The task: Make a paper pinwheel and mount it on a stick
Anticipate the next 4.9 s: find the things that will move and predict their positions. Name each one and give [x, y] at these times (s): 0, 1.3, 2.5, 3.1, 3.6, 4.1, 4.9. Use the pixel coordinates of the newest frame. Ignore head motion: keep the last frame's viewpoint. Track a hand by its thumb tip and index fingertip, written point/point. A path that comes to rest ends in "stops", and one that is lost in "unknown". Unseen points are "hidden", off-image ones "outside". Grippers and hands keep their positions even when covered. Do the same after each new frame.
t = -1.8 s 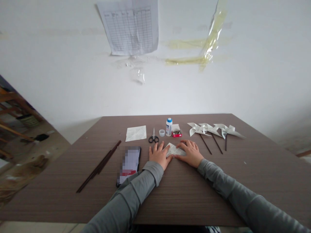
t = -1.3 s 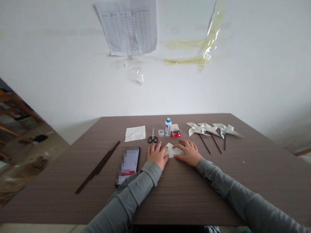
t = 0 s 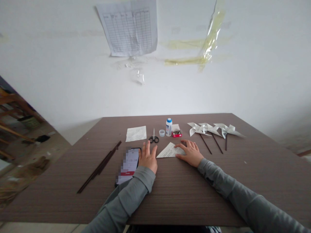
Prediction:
left hand: [150, 158]/[156, 146] [167, 156]/[167, 151] [156, 158]/[160, 152] [158, 156]/[163, 147] [170, 157]/[169, 153] [167, 158]/[166, 153] [154, 159]/[153, 156]
right hand: [175, 155]/[173, 147] [174, 155]/[174, 147] [188, 156]/[181, 151] [183, 155]/[181, 151] [175, 156]/[179, 151] [178, 156]/[178, 150] [190, 156]/[184, 151]

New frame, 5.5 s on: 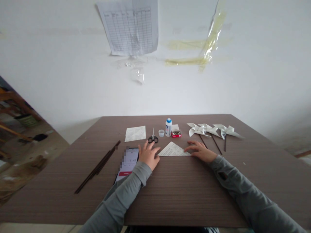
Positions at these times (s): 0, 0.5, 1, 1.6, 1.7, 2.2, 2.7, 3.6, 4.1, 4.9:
square of printed paper: [173, 150] [173, 150] [172, 149] [172, 150] [172, 150] [172, 151] [172, 153] [172, 155] stops
left hand: [157, 156]/[161, 149] [157, 155]/[161, 154] [156, 156]/[161, 154] [156, 156]/[161, 154] [156, 155]/[161, 154] [157, 154]/[163, 154] [159, 149]/[163, 155] [160, 157]/[165, 153] [162, 160]/[168, 153] [169, 176]/[169, 155]
right hand: [191, 155]/[183, 152] [185, 153]/[182, 149] [184, 153]/[181, 150] [185, 153]/[183, 152] [185, 153]/[184, 152] [185, 153]/[184, 153] [185, 158]/[185, 159] [180, 160]/[173, 156] [179, 161]/[172, 156] [179, 170]/[172, 157]

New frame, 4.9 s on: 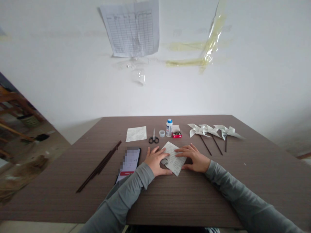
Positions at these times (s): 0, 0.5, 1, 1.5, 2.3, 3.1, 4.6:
left hand: [170, 176]/[170, 156] [170, 163]/[169, 160] [165, 159]/[166, 160] [161, 154]/[165, 148] [163, 156]/[166, 155] [162, 155]/[167, 156] [165, 157]/[169, 152]
right hand: [180, 170]/[172, 158] [180, 167]/[174, 158] [181, 153]/[180, 157] [182, 152]/[177, 148] [179, 153]/[175, 154] [179, 154]/[174, 154] [176, 154]/[175, 153]

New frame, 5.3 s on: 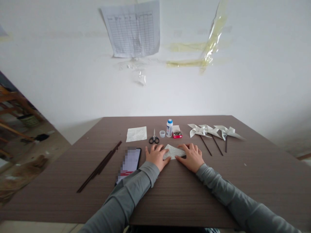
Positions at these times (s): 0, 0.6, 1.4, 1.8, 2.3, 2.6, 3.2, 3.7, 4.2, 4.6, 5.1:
left hand: [169, 158]/[170, 151] [168, 158]/[169, 151] [168, 158]/[169, 152] [169, 158]/[170, 152] [170, 159]/[169, 152] [164, 160]/[164, 155] [157, 161]/[160, 159] [154, 161]/[158, 154] [152, 158]/[157, 149] [167, 156]/[171, 153] [170, 156]/[170, 152]
right hand: [177, 156]/[177, 148] [184, 156]/[181, 145] [192, 153]/[183, 144] [178, 156]/[175, 152] [177, 156]/[173, 149] [177, 156]/[172, 148] [177, 156]/[173, 148] [176, 156]/[173, 148] [177, 156]/[174, 148] [177, 156]/[174, 148] [172, 155]/[175, 147]

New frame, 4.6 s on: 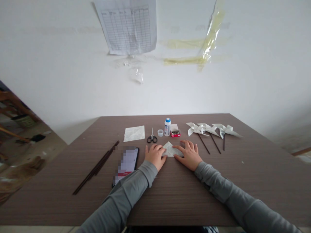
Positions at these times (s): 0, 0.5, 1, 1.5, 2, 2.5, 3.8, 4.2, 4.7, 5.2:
left hand: [164, 156]/[168, 152] [167, 156]/[168, 151] [162, 157]/[164, 150] [155, 156]/[158, 149] [151, 155]/[154, 147] [161, 156]/[165, 152] [161, 157]/[161, 153] [155, 158]/[154, 154] [151, 158]/[152, 152] [155, 156]/[159, 150]
right hand: [174, 155]/[172, 147] [170, 155]/[172, 146] [175, 156]/[172, 147] [183, 157]/[176, 148] [188, 156]/[179, 149] [176, 155]/[176, 151] [179, 156]/[179, 149] [183, 156]/[181, 149] [188, 156]/[183, 150] [186, 154]/[178, 150]

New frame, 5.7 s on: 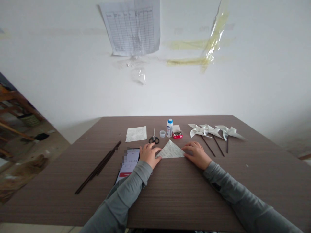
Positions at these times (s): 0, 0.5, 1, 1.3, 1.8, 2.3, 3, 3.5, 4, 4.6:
square of printed paper: [171, 151] [171, 151] [171, 151] [172, 153] [172, 157] [172, 155] stops
left hand: [158, 157]/[162, 151] [158, 157]/[161, 152] [158, 149]/[160, 153] [159, 151]/[160, 156] [160, 159]/[163, 154] [168, 161]/[171, 151] [168, 162]/[169, 151] [167, 161]/[166, 151] [159, 151]/[158, 144] [156, 149]/[156, 144]
right hand: [185, 154]/[180, 151] [184, 154]/[183, 153] [182, 154]/[181, 156] [181, 154]/[182, 159] [181, 157]/[178, 156] [175, 159]/[167, 152] [181, 157]/[175, 147] [180, 156]/[175, 148] [182, 149]/[178, 143] [185, 148]/[182, 146]

